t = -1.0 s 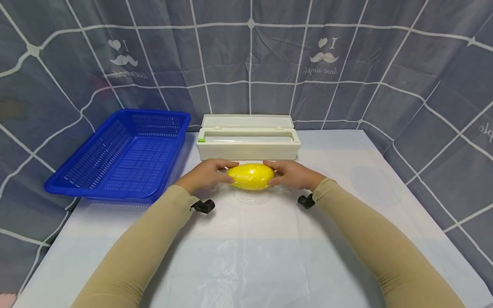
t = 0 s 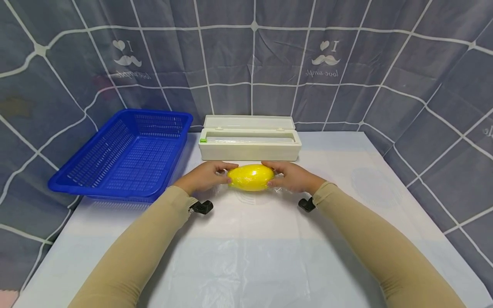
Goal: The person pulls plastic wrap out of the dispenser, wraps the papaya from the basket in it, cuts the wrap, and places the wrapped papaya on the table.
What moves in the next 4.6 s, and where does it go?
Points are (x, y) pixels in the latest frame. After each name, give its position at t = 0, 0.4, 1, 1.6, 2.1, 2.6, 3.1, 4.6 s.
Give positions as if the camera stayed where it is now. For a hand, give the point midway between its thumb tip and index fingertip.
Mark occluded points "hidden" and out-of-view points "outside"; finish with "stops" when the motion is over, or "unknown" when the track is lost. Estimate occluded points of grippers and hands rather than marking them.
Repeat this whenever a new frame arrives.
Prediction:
yellow papaya in plastic wrap: (251, 178) (253, 178) (254, 180) (254, 181) (256, 181) stops
left hand: (233, 174) (233, 169) (234, 170) (244, 176) (249, 181) (251, 183) (247, 202) (253, 200)
right hand: (262, 173) (262, 176) (262, 180) (265, 179) (263, 182) (260, 188) (265, 185) (262, 188)

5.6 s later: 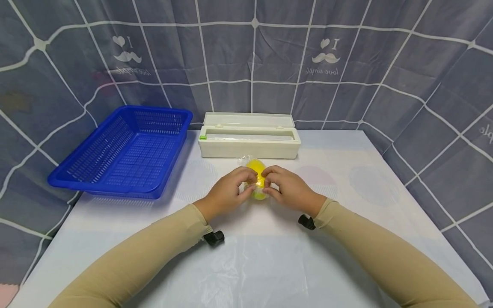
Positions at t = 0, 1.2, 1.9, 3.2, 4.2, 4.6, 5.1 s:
right hand: (263, 192) (261, 182) (260, 179) (257, 176) (261, 179) stops

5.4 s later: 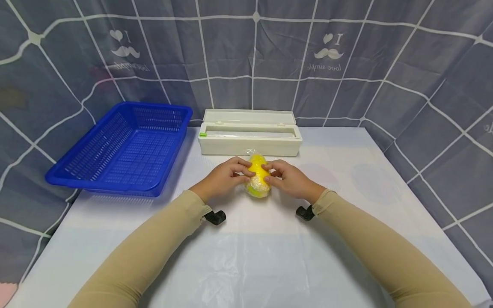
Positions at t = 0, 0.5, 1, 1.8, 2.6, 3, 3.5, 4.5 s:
yellow papaya in plastic wrap: (258, 176) (258, 177) (260, 178) (264, 181) (266, 188) (264, 188) (264, 188) (268, 184)
left hand: (251, 178) (254, 179) (250, 178) (253, 180) (255, 176) (254, 174) (253, 175) (258, 203)
right hand: (261, 175) (261, 177) (266, 173) (274, 176) (267, 175) (262, 176) (262, 175) (269, 175)

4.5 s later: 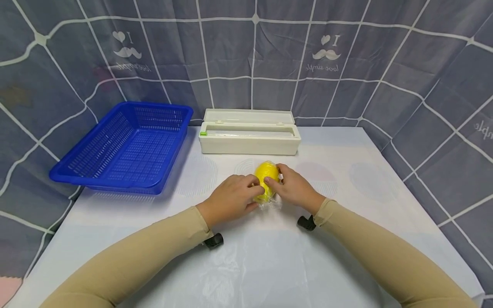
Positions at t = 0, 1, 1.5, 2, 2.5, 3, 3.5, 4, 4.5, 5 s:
yellow papaya in plastic wrap: (267, 181) (263, 181) (263, 181) (263, 181) (262, 181) (262, 181) (261, 182) stops
left hand: (257, 200) (260, 195) (258, 190) (257, 176) (258, 173) (258, 173) (257, 172) (254, 171) (249, 177) (251, 173)
right hand: (268, 173) (264, 192) (265, 184) (265, 173) (263, 173) (263, 172) (261, 171) (257, 169) (253, 174) (255, 169)

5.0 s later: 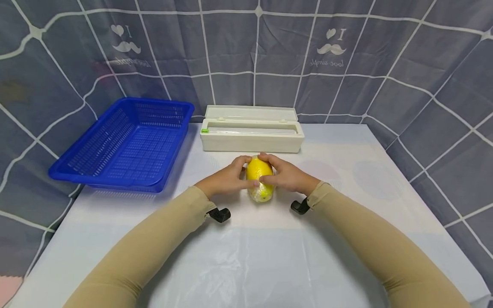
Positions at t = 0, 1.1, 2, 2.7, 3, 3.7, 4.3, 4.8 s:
yellow papaya in plastic wrap: (260, 179) (266, 180) (264, 180) (255, 180) (253, 179) (252, 178) stops
left hand: (254, 172) (263, 172) (261, 171) (249, 169) (247, 169) (242, 171) (239, 171) (242, 176)
right hand: (257, 167) (265, 170) (264, 175) (263, 180) (257, 179) (258, 179) (256, 179) (254, 182)

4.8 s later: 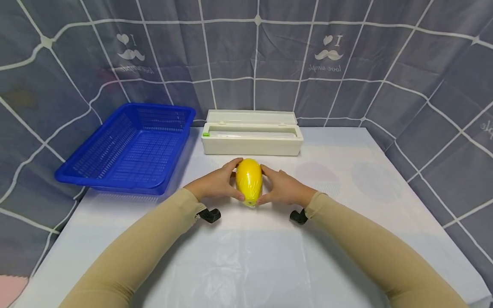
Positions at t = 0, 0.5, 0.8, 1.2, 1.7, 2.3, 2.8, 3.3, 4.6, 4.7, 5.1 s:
right hand: (254, 184) (255, 181) (257, 181) (260, 181) (256, 181) (258, 181) (257, 180) (255, 177) (257, 175) (256, 176) (255, 180)

